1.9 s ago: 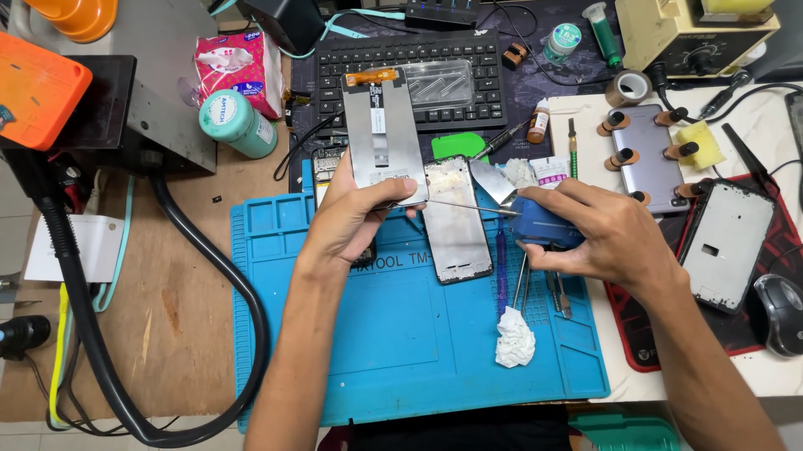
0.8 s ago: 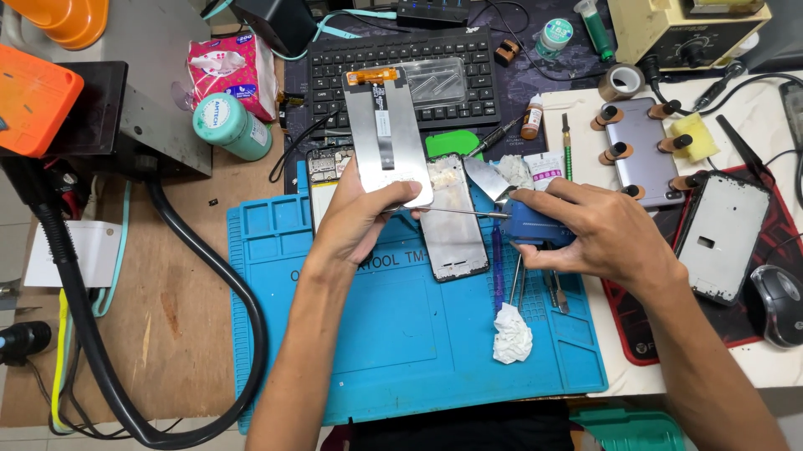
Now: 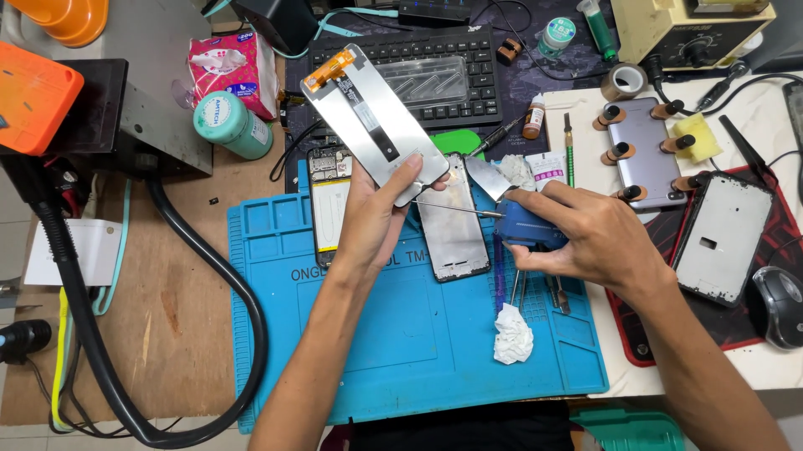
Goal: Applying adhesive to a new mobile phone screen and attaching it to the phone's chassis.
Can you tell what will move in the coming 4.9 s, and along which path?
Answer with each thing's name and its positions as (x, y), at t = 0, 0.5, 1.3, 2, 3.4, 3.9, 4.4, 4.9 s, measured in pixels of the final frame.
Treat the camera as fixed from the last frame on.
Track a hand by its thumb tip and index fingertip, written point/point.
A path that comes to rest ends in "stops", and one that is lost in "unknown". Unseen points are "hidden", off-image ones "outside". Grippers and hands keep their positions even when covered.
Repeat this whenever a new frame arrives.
phone screen with orange flex cable: (374, 123) (376, 126) (406, 146) (394, 137) (367, 126) stops
blue rotary tool with metal rod: (529, 223) (529, 227) (553, 209) (553, 209) (547, 219) stops
left hand: (417, 159)/(396, 125) (410, 154)/(396, 119) (421, 173)/(415, 146) (421, 168)/(403, 126) (404, 156)/(374, 114) stops
right hand: (512, 251)/(513, 197) (510, 251)/(509, 199) (535, 227)/(536, 181) (533, 231)/(537, 182) (524, 245)/(530, 189) stops

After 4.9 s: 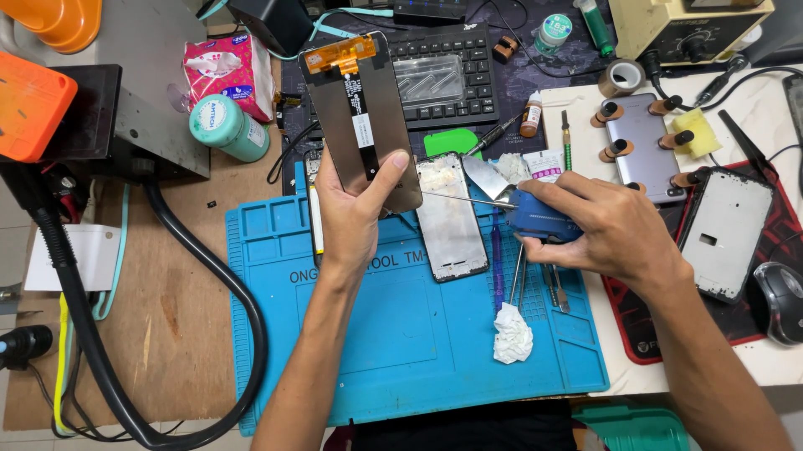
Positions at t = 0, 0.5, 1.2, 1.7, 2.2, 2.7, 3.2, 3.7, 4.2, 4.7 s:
phone screen with orange flex cable: (361, 125) (356, 124) (377, 130) (456, 178) (490, 227) (491, 226) (459, 179) (423, 181) (414, 231) (411, 226)
blue rotary tool with metal rod: (545, 214) (545, 217) (556, 201) (585, 186) (593, 202) (597, 200) (579, 199) (564, 203) (565, 202) (571, 201)
left hand: (401, 158)/(370, 121) (396, 155)/(369, 123) (412, 163)/(378, 113) (449, 194)/(456, 149) (472, 245)/(490, 215) (470, 248)/(480, 202) (422, 170)/(410, 151) (401, 159)/(398, 146) (428, 178)/(425, 180) (426, 177)/(429, 176)
right hand: (522, 243)/(529, 188) (522, 243)/(528, 190) (531, 224)/(539, 170) (565, 195)/(565, 157) (574, 209)/(548, 174) (567, 208)/(557, 170) (539, 225)/(554, 189) (535, 228)/(531, 186) (544, 230)/(544, 174) (549, 226)/(550, 171)

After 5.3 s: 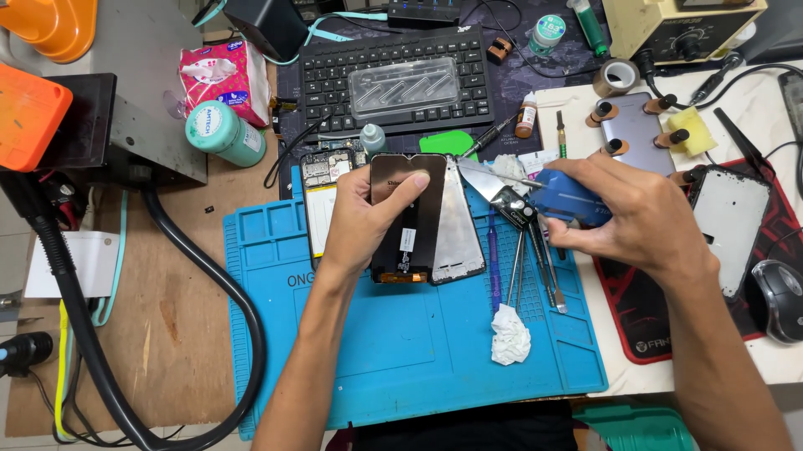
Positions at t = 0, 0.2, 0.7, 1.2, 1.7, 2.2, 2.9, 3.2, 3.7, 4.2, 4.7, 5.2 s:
phone screen with orange flex cable: (406, 218) (414, 218) (431, 215) (437, 219) (435, 224) (432, 224) (446, 237) (441, 240) (344, 213) (326, 204) (326, 211) (331, 212)
blue rotary tool with metal rod: (568, 200) (572, 197) (561, 206) (558, 208) (556, 204) (566, 171) (582, 193) (570, 182) (580, 202) stops
left hand: (423, 180)/(427, 173) (435, 189)/(437, 182) (449, 196)/(453, 186) (456, 201)/(454, 194) (456, 205)/(446, 211) (418, 165)/(440, 177) (447, 188)/(439, 168) (436, 193)/(431, 186) (328, 171)/(324, 158) (289, 172)/(286, 161) (306, 187)/(293, 161) (347, 171)/(340, 193)
right hand: (545, 223)/(551, 169) (548, 219)/(554, 166) (540, 229)/(541, 175) (538, 230)/(538, 177) (536, 228)/(537, 173) (538, 185)/(565, 145) (551, 176)/(593, 162) (530, 180)/(564, 142) (366, 222)/(363, 189) (342, 208)/(345, 179) (342, 221)/(345, 172) (397, 202)/(385, 175)

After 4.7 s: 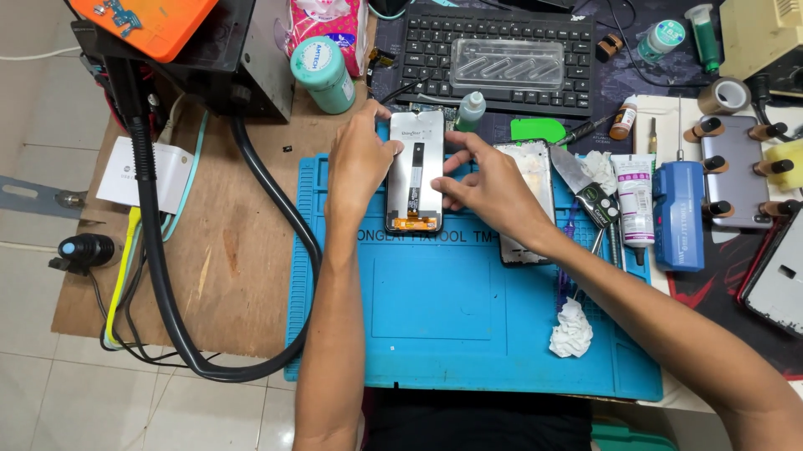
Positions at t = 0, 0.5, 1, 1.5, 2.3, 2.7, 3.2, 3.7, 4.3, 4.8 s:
blue rotary tool with metal rod: (679, 214) (679, 214) (679, 214) (679, 214) (696, 192) (734, 181) (703, 172) (687, 177) (683, 112) (689, 151)
black phone frame with gray metal plate: (529, 198) (529, 198) (544, 204) (587, 196) (629, 212) (603, 192) (566, 172) (590, 182) (588, 181) (572, 159)
white and purple glue tube: (634, 202) (634, 202) (634, 202) (634, 202) (634, 202) (634, 202) (634, 202) (644, 200) (652, 138) (675, 115)
left hand: (397, 145)/(388, 117) (456, 133)/(443, 155) (516, 189)/(492, 193) (575, 179)/(554, 131) (606, 199)/(604, 171) (585, 173)/(582, 160) (507, 118)/(570, 129) (552, 142)/(590, 155) (545, 136)/(581, 151) (522, 114)/(566, 136)
right hand: (436, 183)/(445, 136) (497, 176)/(489, 147) (562, 201)/(557, 172) (633, 183)/(638, 165) (673, 201)/(722, 162) (753, 156)/(746, 124) (710, 141)/(672, 126) (633, 205)/(682, 191) (649, 137)/(699, 125) (635, 166)/(689, 145)

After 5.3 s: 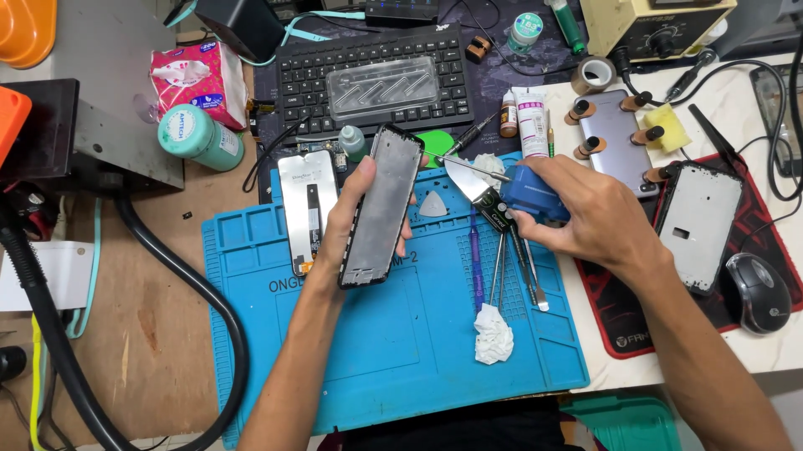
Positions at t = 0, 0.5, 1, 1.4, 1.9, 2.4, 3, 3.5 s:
black phone frame with gray metal plate: (381, 205) (379, 209) (379, 209) (381, 209) (386, 214) (387, 213) (385, 213) (371, 220)
left hand: (367, 163)/(424, 159) (370, 167)/(424, 160) (376, 167)/(424, 175) (376, 167)/(425, 168) (389, 174)/(410, 194) (385, 170)/(410, 202) (378, 167)/(420, 181) (372, 169)/(422, 174)

